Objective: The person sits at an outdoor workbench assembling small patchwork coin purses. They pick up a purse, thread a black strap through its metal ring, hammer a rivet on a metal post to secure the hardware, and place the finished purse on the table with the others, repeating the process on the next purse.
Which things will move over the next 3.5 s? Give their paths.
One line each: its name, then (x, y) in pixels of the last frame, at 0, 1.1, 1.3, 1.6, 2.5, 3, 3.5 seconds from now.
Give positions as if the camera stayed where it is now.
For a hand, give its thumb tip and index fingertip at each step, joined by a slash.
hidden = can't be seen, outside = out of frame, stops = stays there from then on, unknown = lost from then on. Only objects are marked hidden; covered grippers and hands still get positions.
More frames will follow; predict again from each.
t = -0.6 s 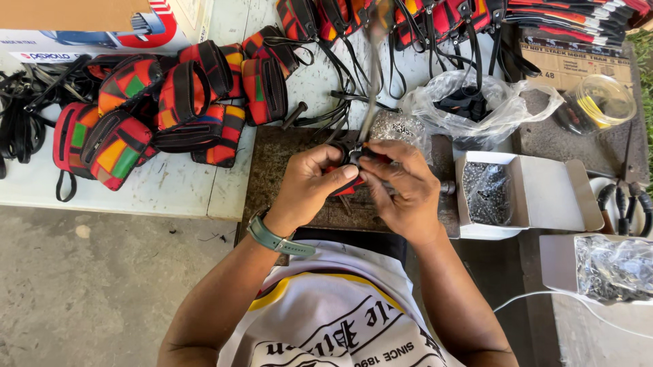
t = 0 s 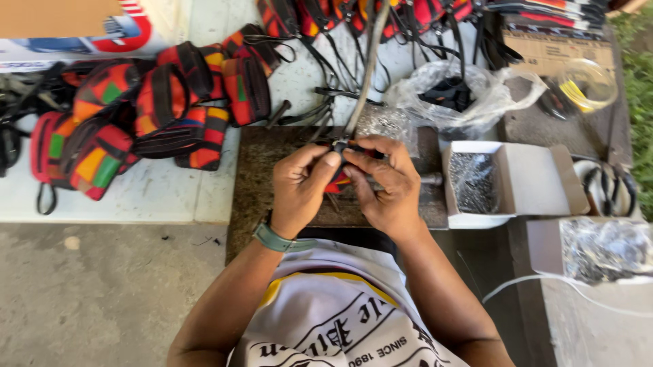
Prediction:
red patchwork coin purse: (337, 179) (339, 178) (344, 177) (341, 181) (328, 163) (334, 168) (331, 162)
black strap with metal ring: (367, 73) (383, 94) (354, 84) (368, 92) (309, 68) (316, 78) (316, 70)
left hand: (335, 156)/(336, 158) (335, 170)/(340, 168) (335, 168)/(336, 167) (333, 172)/(332, 173) (313, 146)/(316, 152) (316, 144)/(321, 146) (316, 147)/(317, 152)
right hand: (347, 171)/(346, 153) (349, 172)/(353, 161) (345, 176)/(351, 162) (339, 180)/(346, 167) (478, 178)/(480, 176) (478, 184)/(469, 183) (482, 175)/(482, 168)

